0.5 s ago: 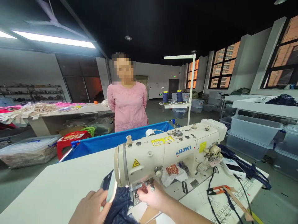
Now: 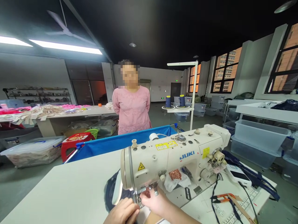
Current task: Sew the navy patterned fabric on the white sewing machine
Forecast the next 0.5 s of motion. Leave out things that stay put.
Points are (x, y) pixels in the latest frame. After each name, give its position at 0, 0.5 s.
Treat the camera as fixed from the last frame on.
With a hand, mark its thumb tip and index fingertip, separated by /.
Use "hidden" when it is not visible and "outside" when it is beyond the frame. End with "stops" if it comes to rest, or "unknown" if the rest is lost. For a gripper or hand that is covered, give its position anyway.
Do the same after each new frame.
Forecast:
navy patterned fabric: (123, 221) outside
right hand: (143, 195)/(142, 198) (140, 201)/(141, 210)

